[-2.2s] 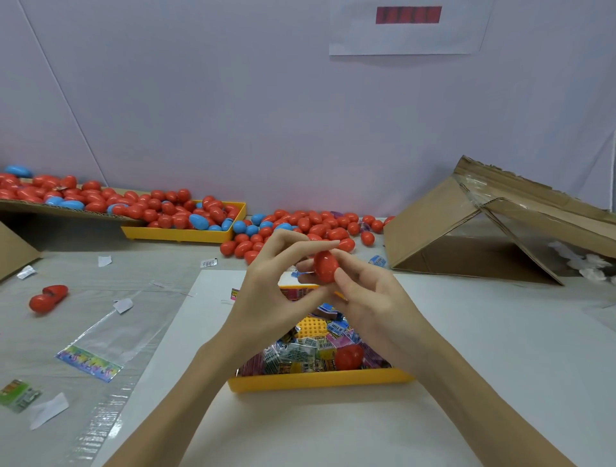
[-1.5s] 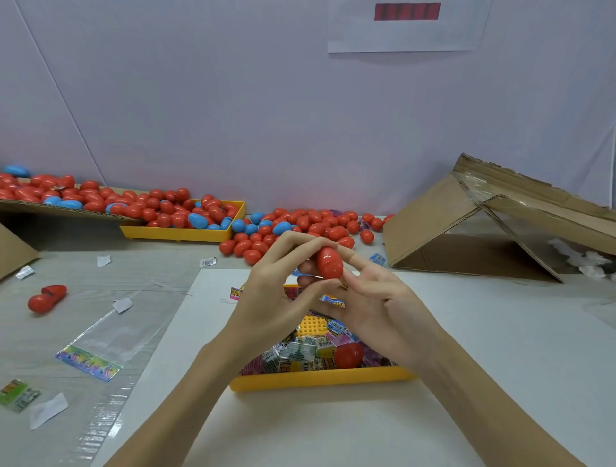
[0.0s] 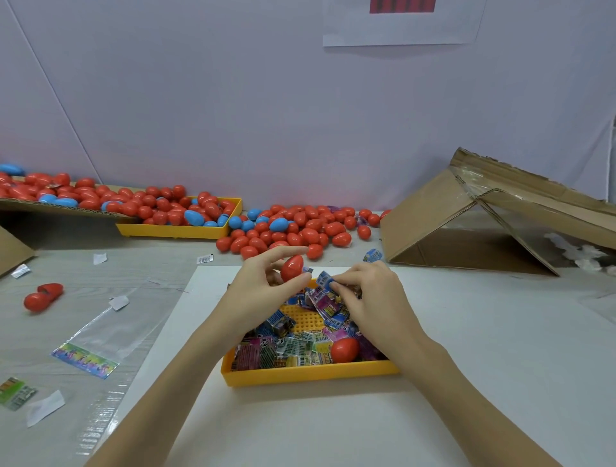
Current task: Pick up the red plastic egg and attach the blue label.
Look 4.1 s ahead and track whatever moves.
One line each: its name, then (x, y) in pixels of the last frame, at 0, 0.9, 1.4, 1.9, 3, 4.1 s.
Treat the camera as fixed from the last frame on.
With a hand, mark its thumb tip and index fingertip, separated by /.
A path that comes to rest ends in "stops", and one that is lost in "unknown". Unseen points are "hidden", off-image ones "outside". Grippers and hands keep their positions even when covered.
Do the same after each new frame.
red plastic egg: (293, 268) (319, 281) (318, 280) (318, 274) (315, 267) (316, 264)
blue sleeve label: (325, 280) (331, 267) (330, 271) (333, 267) (330, 265) (333, 261)
left hand: (311, 272)/(311, 248) (320, 283)/(328, 262) (319, 280)/(326, 265) (320, 281)/(324, 261) (318, 270)/(322, 254) (321, 270)/(325, 245)
right hand: (332, 280)/(327, 280) (335, 263)/(336, 276) (334, 269)/(330, 276) (333, 273)/(326, 271) (340, 269)/(334, 272) (332, 271)/(331, 259)

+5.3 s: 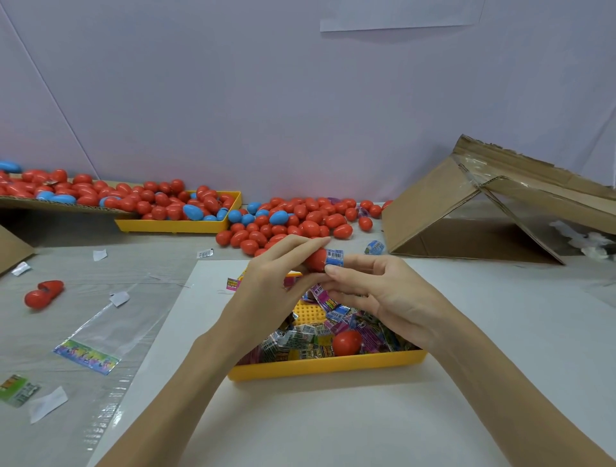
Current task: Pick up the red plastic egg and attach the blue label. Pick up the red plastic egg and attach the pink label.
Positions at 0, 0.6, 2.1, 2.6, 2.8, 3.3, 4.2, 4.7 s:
red plastic egg: (318, 259) (324, 267) (330, 263) (478, 137) (478, 161) hidden hidden hidden
blue sleeve label: (334, 258) (331, 272) (335, 268) (479, 137) (480, 161) hidden hidden hidden
red plastic egg: (343, 232) (343, 232) (343, 232) (343, 232) (343, 232) (343, 232) (343, 232) (322, 240)
left hand: (321, 273)/(327, 234) (323, 279)/(324, 237) (324, 271)/(330, 235) (310, 269)/(322, 253) (308, 268)/(322, 257) (320, 296)/(326, 286) (317, 284)/(320, 281) (300, 255)/(304, 248)
right hand: (327, 267)/(318, 264) (332, 260)/(317, 260) (333, 254)/(321, 258) (476, 143)/(475, 127) (473, 164)/(481, 146) (365, 239)/(350, 231) (346, 244)/(337, 224) (325, 252)/(324, 225)

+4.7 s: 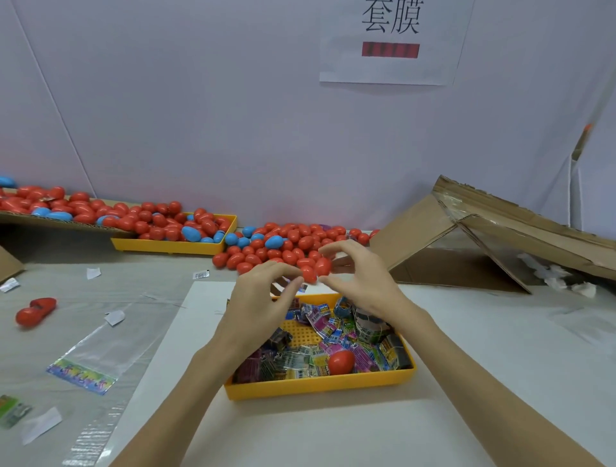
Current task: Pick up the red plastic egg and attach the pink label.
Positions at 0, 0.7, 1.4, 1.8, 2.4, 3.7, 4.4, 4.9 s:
red plastic egg: (323, 266) (329, 283) (321, 288) (296, 281) (304, 288) (299, 302) (295, 289) (325, 293)
pink sleeve label: hidden hidden hidden hidden hidden (321, 300) (322, 280) (336, 278)
left hand: (299, 278)/(302, 272) (315, 276)/(326, 280) (320, 284)/(316, 280) (287, 269)/(302, 275) (297, 275)/(303, 274) (326, 306)/(322, 295) (321, 288)/(317, 273) (326, 294)/(320, 273)
right hand: (320, 276)/(320, 251) (313, 297)/(322, 268) (308, 303)/(315, 272) (321, 309)/(316, 302) (328, 301)/(313, 295) (323, 298)/(318, 303) (324, 286)/(315, 283) (340, 280)/(331, 281)

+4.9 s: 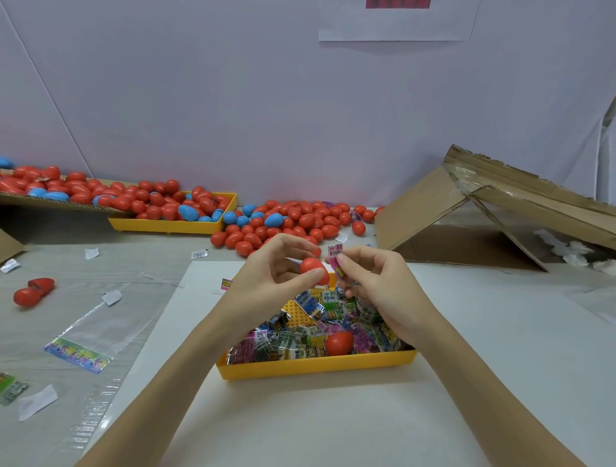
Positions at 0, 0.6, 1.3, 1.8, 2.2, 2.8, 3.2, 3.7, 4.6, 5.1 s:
red plastic egg: (313, 271) (313, 269) (311, 271) (307, 267) (307, 261) (307, 261) (312, 258) stops
pink sleeve label: (335, 256) (329, 262) (326, 262) (324, 261) (322, 257) (321, 257) (327, 257) (327, 268) (316, 258) (309, 260)
left hand: (323, 273)/(317, 251) (316, 266)/(321, 250) (315, 267)/(320, 257) (314, 264)/(315, 254) (317, 265)/(312, 249) (320, 274)/(310, 245) (314, 272)/(313, 230) (324, 278)/(322, 234) (313, 266)/(315, 233) (315, 273)/(314, 241)
right hand: (339, 258)/(329, 259) (335, 256)/(330, 271) (329, 264)/(322, 270) (325, 267)/(321, 267) (325, 269)/(324, 258) (321, 266)/(309, 266) (321, 260)/(310, 262) (327, 253)/(312, 266) (328, 251)/(308, 259) (328, 254)/(307, 266)

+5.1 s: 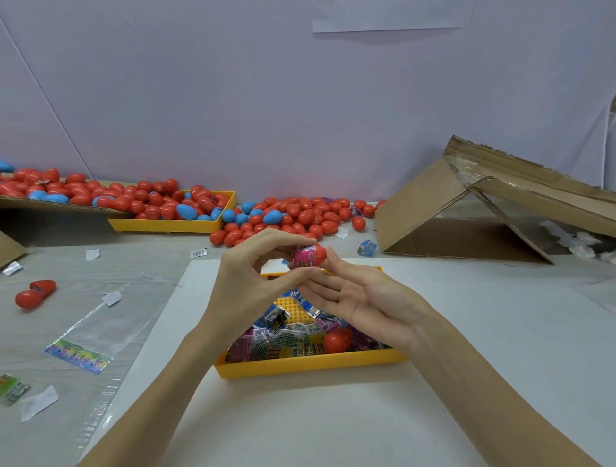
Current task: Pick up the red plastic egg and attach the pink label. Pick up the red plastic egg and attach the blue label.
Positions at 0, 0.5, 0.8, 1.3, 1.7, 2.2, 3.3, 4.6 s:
red plastic egg: (311, 256) (316, 261) (402, 173) hidden hidden hidden hidden hidden
pink sleeve label: (305, 257) (310, 262) (395, 176) hidden hidden hidden hidden hidden
red plastic egg: hidden hidden (307, 247) (307, 247) (303, 245) (295, 246) (305, 259) (274, 255)
left hand: (311, 270)/(310, 238) (325, 283)/(319, 241) (299, 267)/(292, 271) (306, 274)/(298, 283) (306, 276)/(291, 290) (303, 274)/(295, 230) (315, 266)/(314, 249) (293, 250)/(301, 234)
right hand: (323, 251)/(303, 263) (317, 259)/(311, 255) (397, 185)/(400, 163) (459, 158)/(482, 124) (305, 252)/(294, 241) (309, 244)/(299, 230) (324, 246)/(313, 268) (304, 297)/(314, 298)

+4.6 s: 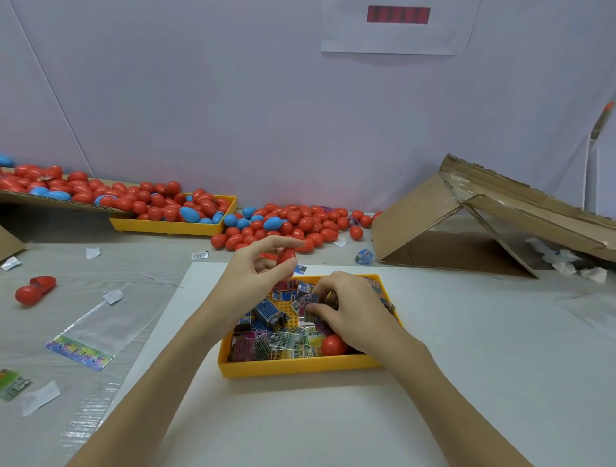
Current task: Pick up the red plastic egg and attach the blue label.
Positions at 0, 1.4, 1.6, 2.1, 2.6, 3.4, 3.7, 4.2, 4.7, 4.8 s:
red plastic egg: (286, 259) (310, 279) (311, 280) (311, 281) (308, 280) (307, 274) (306, 273) (305, 270) stops
blue sleeve label: (311, 304) (330, 269) (330, 271) (331, 270) (324, 274) (323, 270) (323, 269) (321, 265) stops
left hand: (297, 256)/(306, 240) (311, 270)/(322, 258) (310, 270)/(321, 260) (312, 270)/(323, 261) (312, 270)/(317, 267) (308, 262)/(314, 262) (307, 259)/(313, 260) (310, 262)/(312, 256) (311, 261)/(308, 252) (311, 263)/(308, 252)
right hand: (305, 302)/(315, 303) (325, 270)/(323, 272) (323, 272)/(321, 271) (325, 269)/(323, 273) (316, 278)/(314, 276) (328, 266)/(321, 271) (329, 266)/(321, 270) (325, 267)/(322, 271) stops

